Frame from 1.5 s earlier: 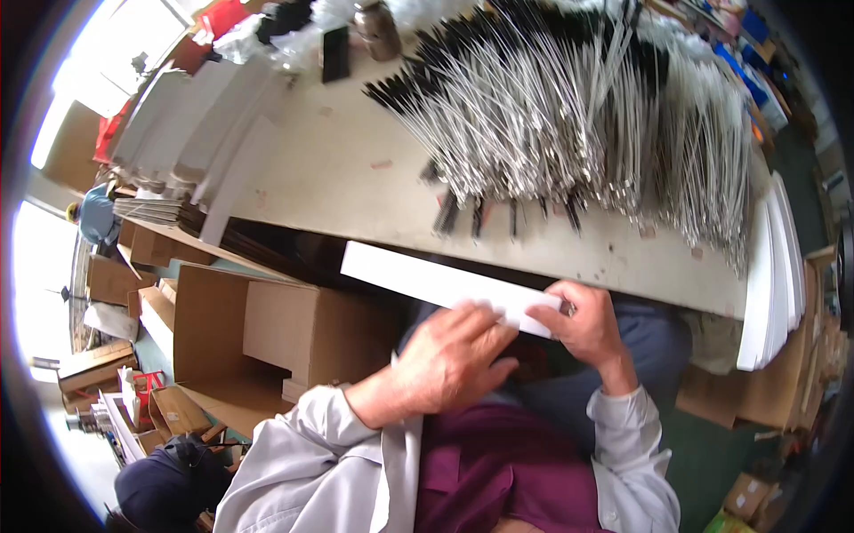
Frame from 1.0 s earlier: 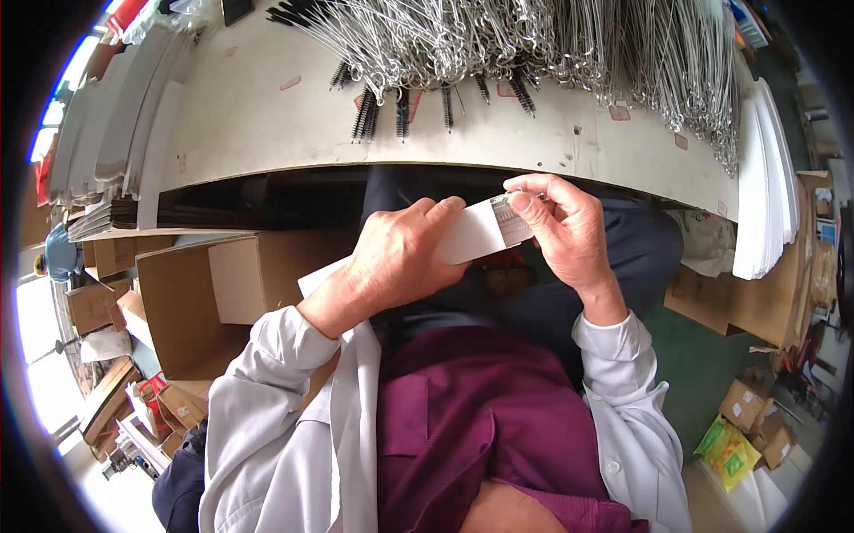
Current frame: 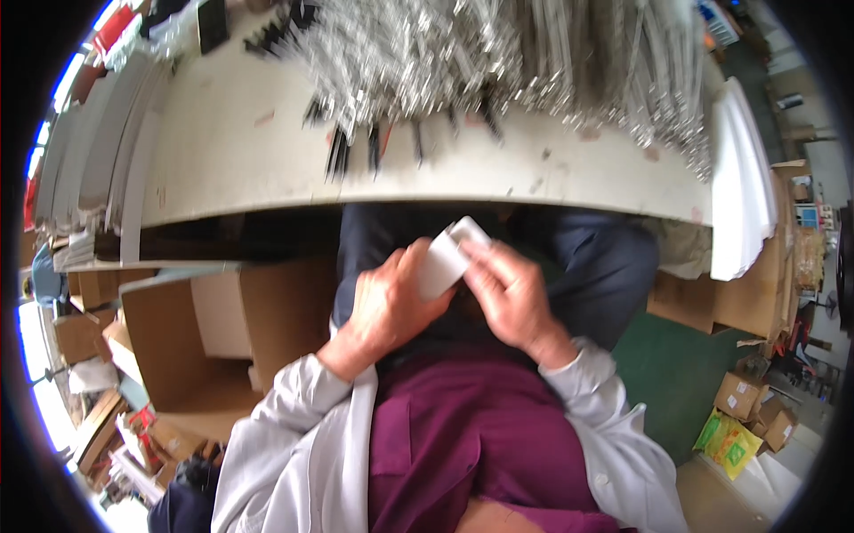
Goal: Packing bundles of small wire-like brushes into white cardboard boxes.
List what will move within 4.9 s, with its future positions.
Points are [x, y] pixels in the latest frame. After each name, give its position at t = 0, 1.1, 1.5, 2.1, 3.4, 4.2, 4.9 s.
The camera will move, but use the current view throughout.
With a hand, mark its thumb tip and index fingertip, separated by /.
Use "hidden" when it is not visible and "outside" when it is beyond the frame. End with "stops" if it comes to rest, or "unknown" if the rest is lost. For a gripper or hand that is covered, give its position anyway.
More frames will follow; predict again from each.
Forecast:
long white cardboard box: [438, 265] [439, 287] [433, 274] [431, 288] [437, 291] [419, 287] [197, 244]
left hand: [445, 289]/[427, 245] [454, 295]/[438, 251] [451, 288]/[433, 241] [453, 296]/[435, 252] [455, 302]/[436, 265] [438, 297]/[421, 257] [214, 249]/[206, 238]
right hand: [466, 268]/[461, 247] [467, 274]/[459, 257] [472, 262]/[458, 260] [458, 272]/[451, 265] [453, 265]/[457, 279] [429, 297]/[430, 259] [471, 198]/[472, 189]

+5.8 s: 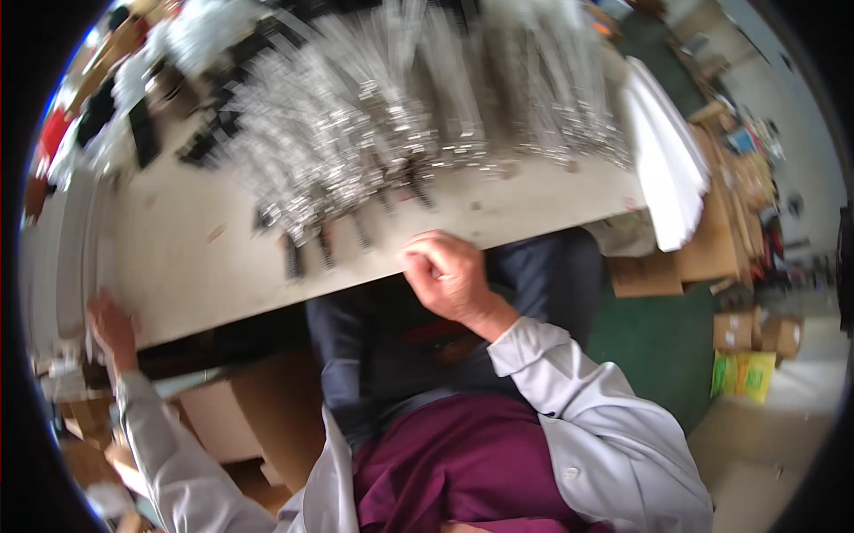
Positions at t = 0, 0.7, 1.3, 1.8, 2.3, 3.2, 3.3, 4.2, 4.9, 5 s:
long white cardboard box: [104, 273] [119, 302] stops
long white cardboard box: hidden [664, 173] [618, 165] [539, 156] [409, 300] [393, 298] [393, 302] [404, 329] [443, 320] [450, 305]
left hand: [123, 294]/[111, 277] [241, 256]/[231, 241] [242, 256]/[231, 241] [412, 308]/[415, 269] [464, 315]/[477, 255] [440, 307]/[445, 258] [440, 307]/[446, 260] [455, 332]/[460, 287] [451, 345]/[449, 291] [441, 337]/[438, 281]
right hand: [419, 251]/[423, 252] [665, 226]/[687, 205] unknown

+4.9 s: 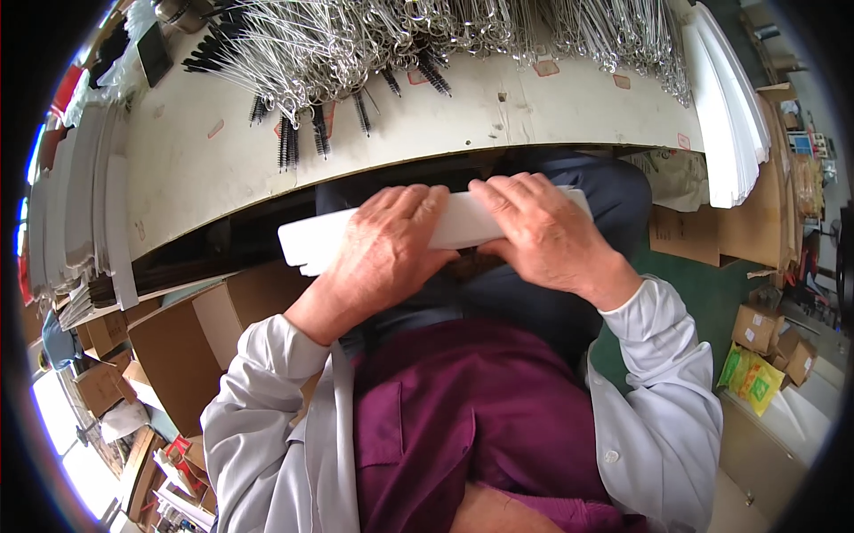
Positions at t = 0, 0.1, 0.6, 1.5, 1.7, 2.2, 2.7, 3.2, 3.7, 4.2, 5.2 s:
long white cardboard box: [438, 223] [447, 206] [456, 124] [461, 136] [462, 134] [466, 144] [463, 201] [428, 211] [437, 226] [438, 244] [444, 253]
left hand: [445, 253]/[445, 189] [434, 242]/[432, 175] [474, 143]/[462, 98] [382, 184]/[385, 130] [388, 177]/[389, 125] [439, 169]/[439, 137] [432, 233]/[433, 195] [444, 238]/[430, 180] [444, 251]/[438, 184] [461, 258]/[449, 209] [457, 264]/[435, 231]
right hand: [488, 240]/[480, 186] [501, 228]/[494, 171] [536, 137]/[522, 95] [552, 147]/[570, 93] [557, 142]/[568, 95] [555, 148]/[545, 126] [559, 170]/[556, 144] [498, 207]/[510, 171] [463, 224]/[455, 216] [452, 243]/[449, 226] [455, 237]/[455, 241]

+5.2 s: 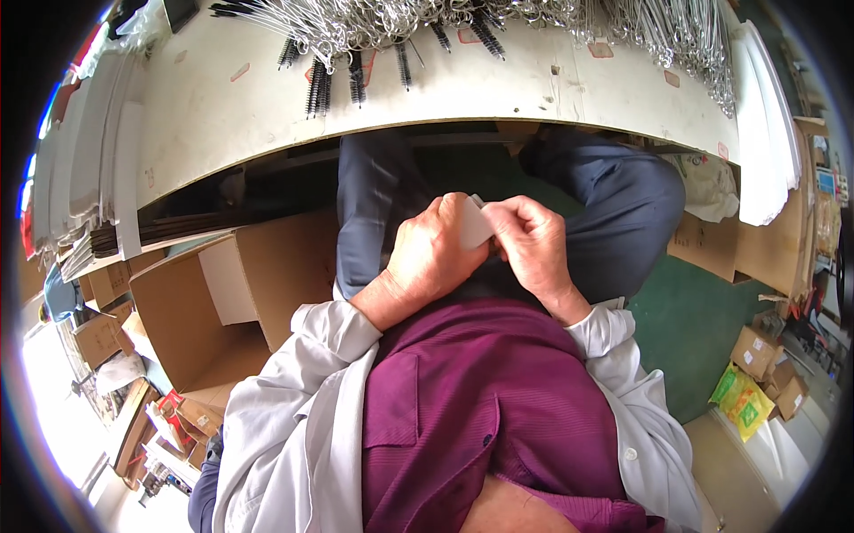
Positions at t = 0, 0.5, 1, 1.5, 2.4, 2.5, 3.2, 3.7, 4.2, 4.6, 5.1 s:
long white cardboard box: [472, 224] [474, 227] [463, 222] [465, 212] [270, 92] [204, 103] [196, 137] stops
bundle of black-tipped wire brushes on a ring: hidden hidden hidden hidden hidden hidden hidden [265, 21] [261, 17] outside [259, 9]
left hand: [483, 238]/[465, 200] [484, 240]/[468, 207] [476, 235]/[461, 195] [473, 227]/[460, 191] [324, 136]/[299, 94] [257, 105]/[224, 101] [293, 57]/[273, 65] [308, 55]/[300, 51] [301, 54]/[291, 50] [253, 17]/[249, 12] [286, 47]/[279, 40]
right hand: [487, 209]/[485, 213] [489, 206]/[490, 216] [474, 225]/[477, 196] [469, 230]/[472, 189] [579, 117]/[575, 108] [571, 119]/[566, 110] [523, 92]/[522, 85] [480, 91]/[477, 85] [476, 91]/[473, 86] [384, 47]/[373, 23] [311, 11]/outside

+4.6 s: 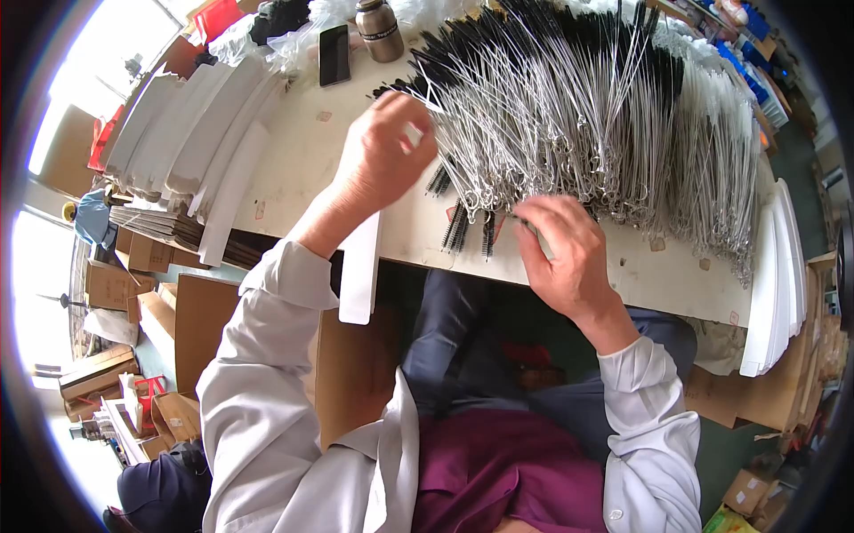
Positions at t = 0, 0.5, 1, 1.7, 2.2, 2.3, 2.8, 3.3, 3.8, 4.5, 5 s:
bundle of black-tipped wire brushes on a ring: [416, 104] [435, 137] [467, 86] [392, 36] [615, 194] [593, 204] [483, 207] [532, 177] [591, 254] [643, 313] [637, 314]
left hand: [426, 140]/[427, 135] [448, 184]/[446, 177] [320, 89]/[329, 81] [378, 82]/[356, 84] [570, 300]/[573, 298] [550, 311]/[560, 313] [457, 354]/[472, 326] [388, 276]/[423, 290] [479, 280]/[496, 302] [567, 357]/[571, 349] [563, 363]/[566, 354]
right hand: [523, 224]/[524, 205] [472, 160]/[463, 140] [524, 107]/[515, 112] [491, 144]/[492, 157] [628, 154]/[575, 148] [600, 158]/[547, 155] [487, 151]/[433, 168] [544, 164]/[483, 138] [604, 253]/[562, 227] [645, 319]/[624, 318] [636, 320]/[616, 322]

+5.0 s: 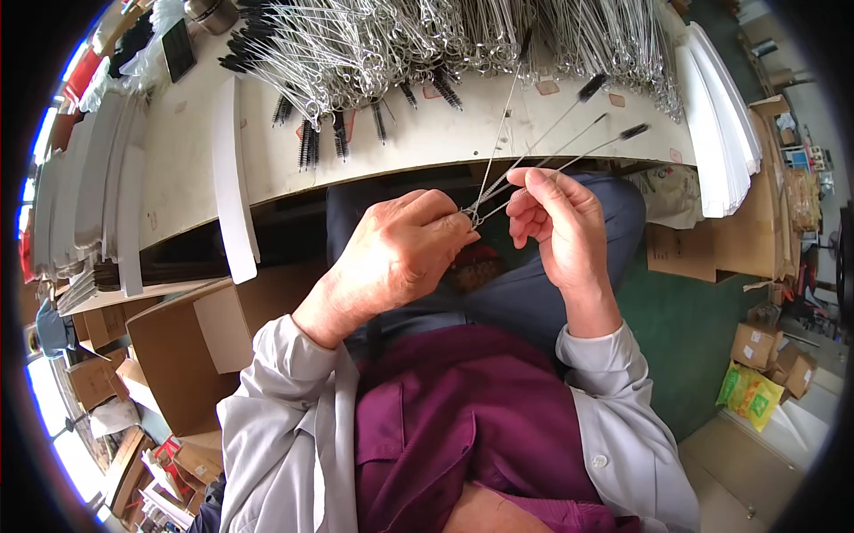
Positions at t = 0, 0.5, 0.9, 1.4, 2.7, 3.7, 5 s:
bundle of black-tipped wire brushes on a ring: [536, 160] [518, 155] [520, 164] [522, 164] [541, 229] [630, 94] [623, 90]
bundle of white-tipped wire brushes on a ring: hidden hidden hidden hidden hidden [553, 5] outside
left hand: [466, 243]/[463, 230] [460, 259]/[465, 247] [456, 237]/[448, 231] [459, 241]/[460, 237] [437, 306]/[434, 297] [557, 83]/[549, 74] outside
right hand: [538, 168]/[515, 178] [490, 174]/[484, 189] [536, 190]/[520, 193] [497, 211]/[470, 239] [514, 246]/[481, 258] [624, 95]/[600, 96] [615, 95]/[593, 101]

